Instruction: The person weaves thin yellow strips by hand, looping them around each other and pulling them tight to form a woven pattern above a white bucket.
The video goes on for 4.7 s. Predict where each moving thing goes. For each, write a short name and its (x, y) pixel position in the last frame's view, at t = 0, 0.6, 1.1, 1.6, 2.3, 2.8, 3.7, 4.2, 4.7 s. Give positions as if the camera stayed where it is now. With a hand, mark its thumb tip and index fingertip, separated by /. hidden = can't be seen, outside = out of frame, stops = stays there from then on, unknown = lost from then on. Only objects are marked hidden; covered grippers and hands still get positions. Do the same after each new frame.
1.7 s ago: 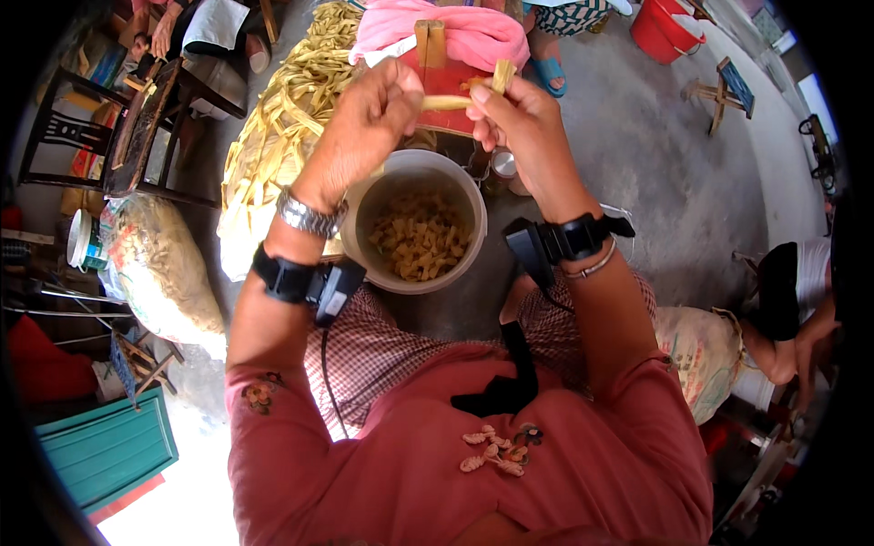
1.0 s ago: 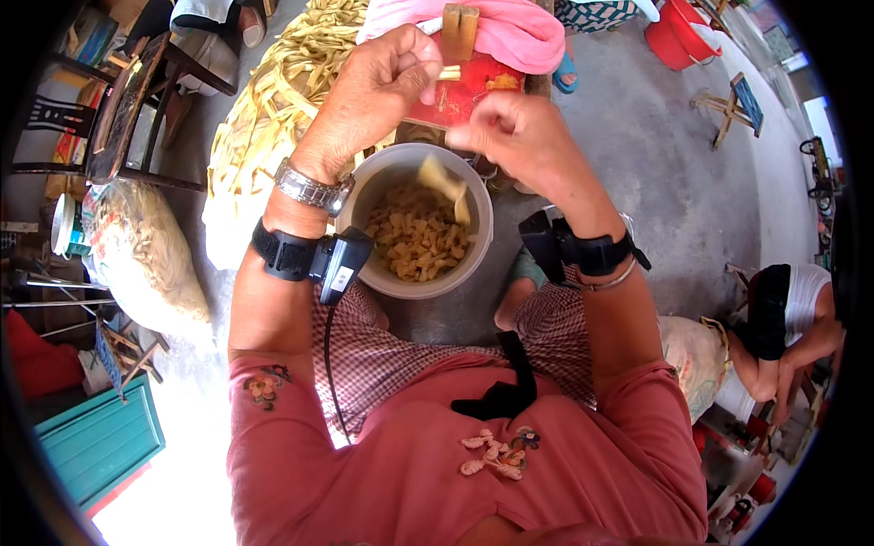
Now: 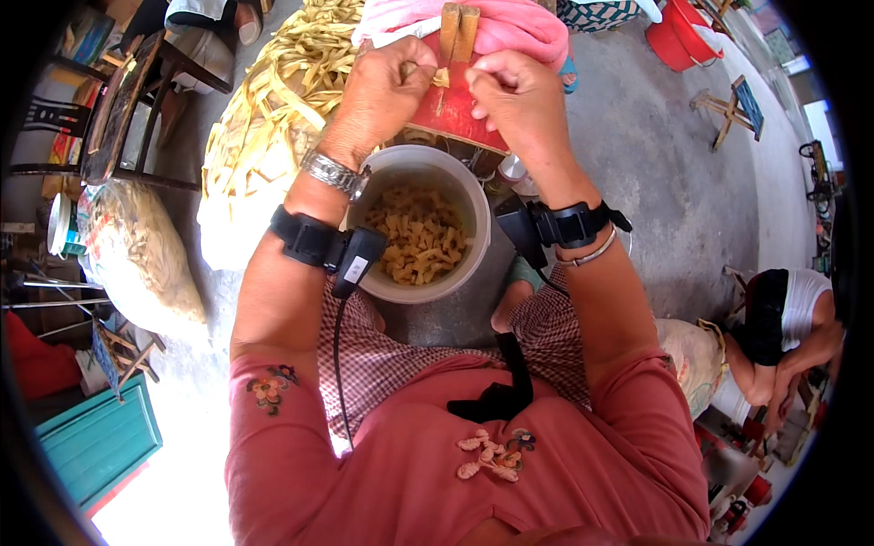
long yellow strip: hidden hidden hidden hidden (277, 190) (277, 190) (244, 233) (296, 286) (431, 253)
left hand: (426, 71)/(426, 70) (433, 68)/(436, 67) (429, 81)/(430, 79) (376, 64)/(388, 67) (285, 185)/(279, 172) (312, 229)/(319, 213) (228, 256)/(228, 252) (273, 296)/(276, 280) (340, 303)/(342, 296)
right hand: (471, 75)/(475, 79) (472, 79)/(473, 76) (482, 87)/(478, 83) (590, 103)/(592, 88) (532, 170)/(518, 166) (469, 197)/(460, 195) (429, 247)/(421, 244) (347, 218)/(308, 261) (532, 188)/(498, 186)

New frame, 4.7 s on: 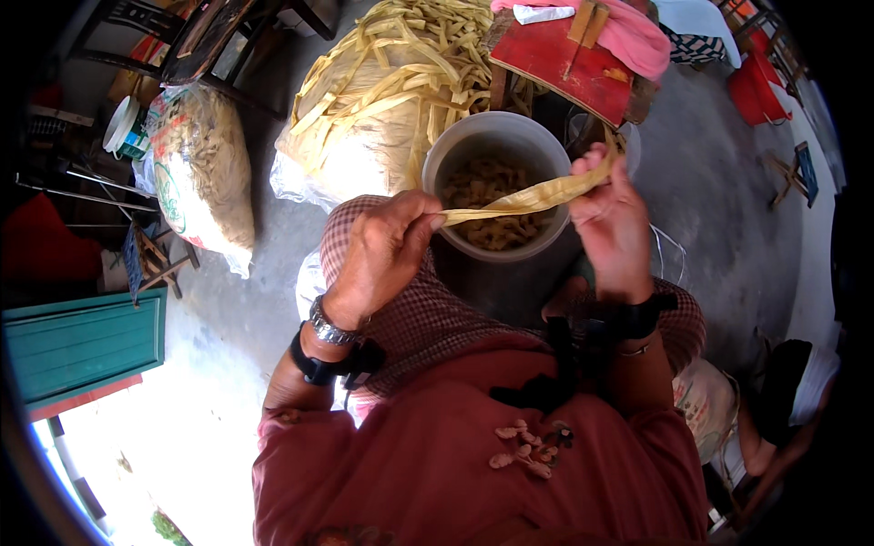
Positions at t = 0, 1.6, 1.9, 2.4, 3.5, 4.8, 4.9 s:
long yellow strip: (533, 198) (619, 279) (573, 255) (586, 265) (579, 270) (555, 200) (569, 157)
left hand: (436, 220)/(439, 213) (574, 386)/(580, 378) (537, 322)/(562, 319) (551, 344)/(584, 306) (476, 208)/(527, 249) (514, 160)/(515, 150) (529, 120)/(535, 114)
right hand: (632, 160)/(604, 151) (621, 303)/(591, 292) (568, 314)/(558, 319) (577, 326)/(578, 306) (618, 274)/(624, 273) (596, 218)/(594, 230) (609, 175)/(610, 188)

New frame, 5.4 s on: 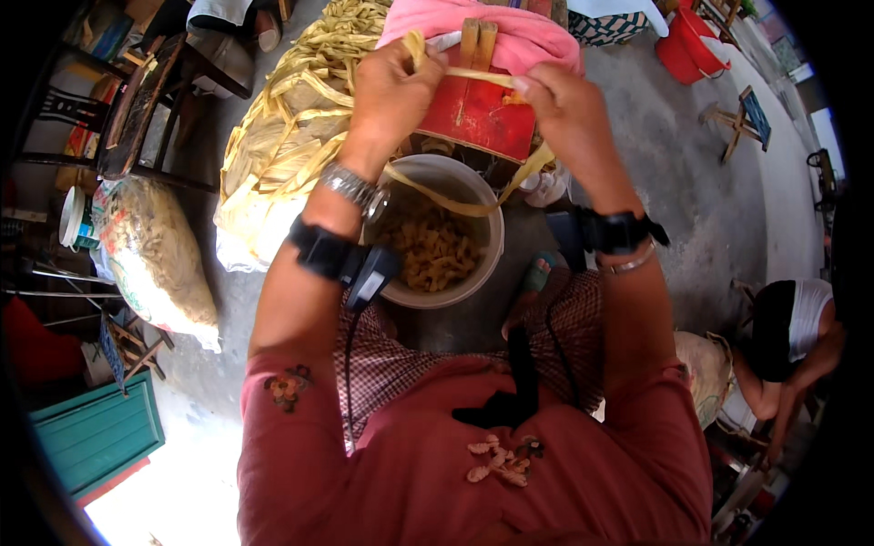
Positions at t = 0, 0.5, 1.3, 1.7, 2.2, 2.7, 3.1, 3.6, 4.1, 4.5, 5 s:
long yellow strip: (494, 82) (449, 247) (422, 201) (436, 237) (453, 201) (449, 244) (442, 204) (426, 222) (457, 194) (456, 191) (491, 85)
left hand: (435, 57)/(434, 67) (445, 223)/(463, 225) (447, 248)/(439, 233) (428, 216)/(436, 186) (456, 221)/(471, 166) (428, 177)/(494, 201) (349, 163)/(415, 194) (395, 162)/(446, 197) (377, 135)/(437, 145) (434, 162)/(443, 162) (443, 62)/(454, 64)
right hand: (517, 80)/(529, 89) (402, 311)/(405, 301) (453, 213)/(460, 230) (456, 221)/(451, 202) (484, 193)/(470, 199) (489, 198)/(480, 177) (511, 191)/(504, 190) (449, 220)/(441, 215) (491, 202)/(495, 224) (477, 203)/(477, 224) (531, 99)/(532, 123)

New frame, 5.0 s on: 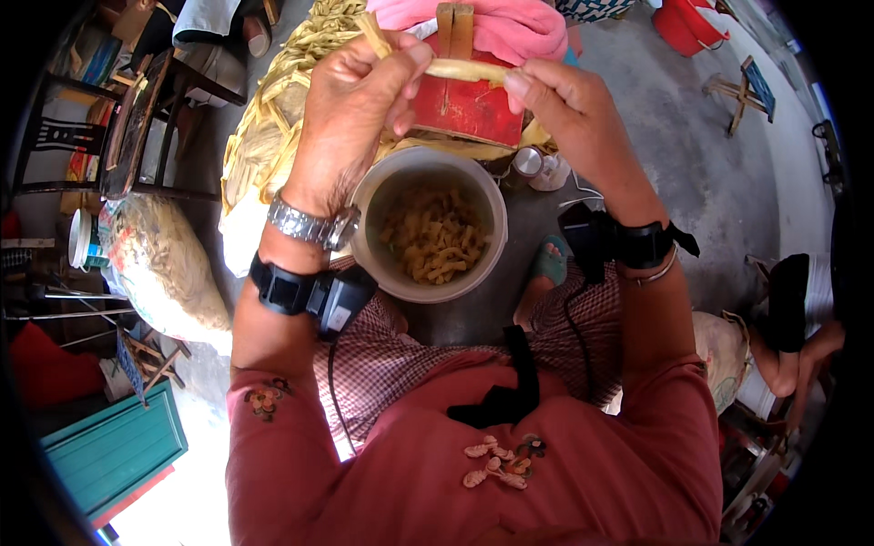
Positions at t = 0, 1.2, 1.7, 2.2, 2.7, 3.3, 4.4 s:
long yellow strip: (471, 71) (332, 349) (431, 306) (454, 201) (453, 190) (455, 183) (490, 231)
left hand: (416, 52)/(429, 52) (303, 268)/(328, 293) (447, 402)/(457, 397) (452, 185)/(444, 173) (433, 177)/(457, 136) (474, 191)/(437, 95) (458, 173)/(491, 194)
right hand: (515, 81)/(521, 106) (405, 436)/(403, 423) (424, 335)/(419, 324) (471, 184)/(472, 206) (485, 153)/(463, 181) (487, 150)/(460, 172) (503, 165)/(490, 167)

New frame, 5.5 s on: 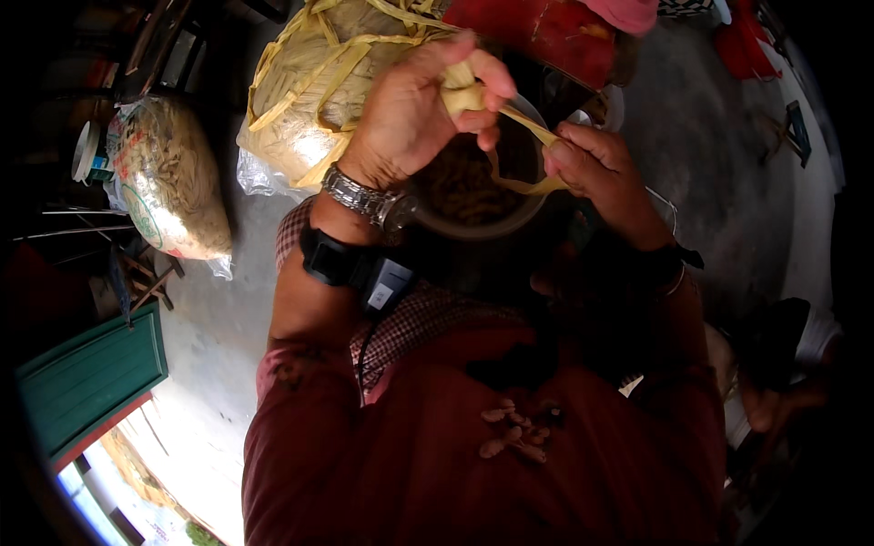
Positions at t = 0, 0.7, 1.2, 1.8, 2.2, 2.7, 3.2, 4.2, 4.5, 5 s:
long yellow strip: (512, 120) (526, 98) (550, 69) (562, 107) (493, 203) (563, 192) (505, 161) (523, 155) (531, 168) (464, 127)
left hand: (453, 33)/(504, 89) (521, 64)/(516, 69) (502, 32)/(509, 29) outside/(459, 9) (499, 138)/(511, 139) (545, 165)/(527, 205) (505, 159)/(503, 138) (532, 116)/(540, 85) (531, 102)/(558, 134) (430, 60)/(496, 103)
right hand: (554, 147)/(558, 177) (553, 137)/(536, 145) (588, 91)/(589, 123) (591, 36)/(593, 53) (438, 336)/(458, 316) (601, 106)/(553, 96) (502, 110)/(503, 148) (545, 95)/(534, 90) (587, 99)/(530, 106) (569, 117)/(559, 134)

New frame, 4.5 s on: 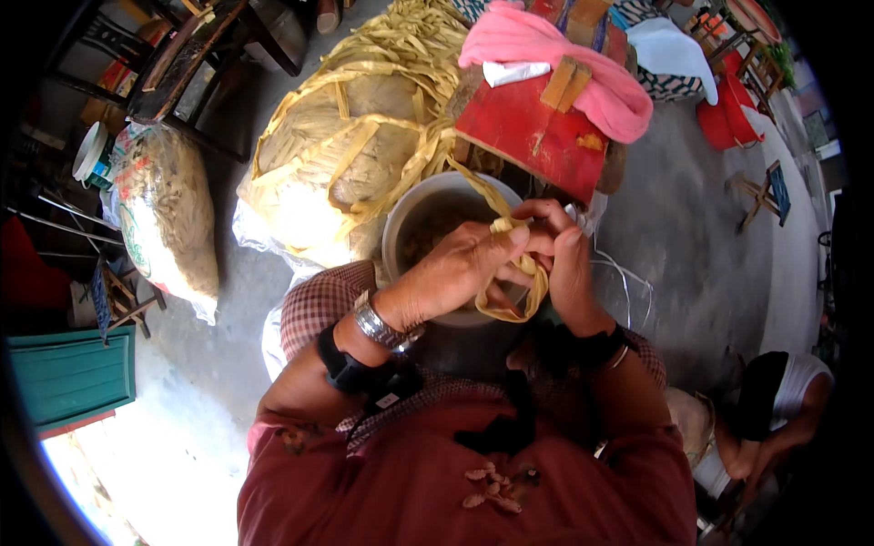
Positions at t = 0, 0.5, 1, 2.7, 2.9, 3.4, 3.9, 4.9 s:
long yellow strip: (519, 280) (463, 237) (486, 223) (478, 303) (443, 324) (233, 464) (608, 412) (570, 243)
left hand: (526, 230)/(545, 248) (445, 182)/(495, 222) (433, 152)/(495, 187) (479, 239)/(489, 260) (433, 228)/(456, 239) (159, 494)/(205, 502) (606, 375)/(582, 384) (580, 220)/(598, 188)
right hand: (573, 222)/(522, 217) (556, 228)/(545, 241) (534, 250)/(531, 272) (446, 420)/(463, 402) (430, 460)/(448, 434) (429, 542)/(425, 543) (749, 351)/(695, 328) (605, 201)/(574, 200)

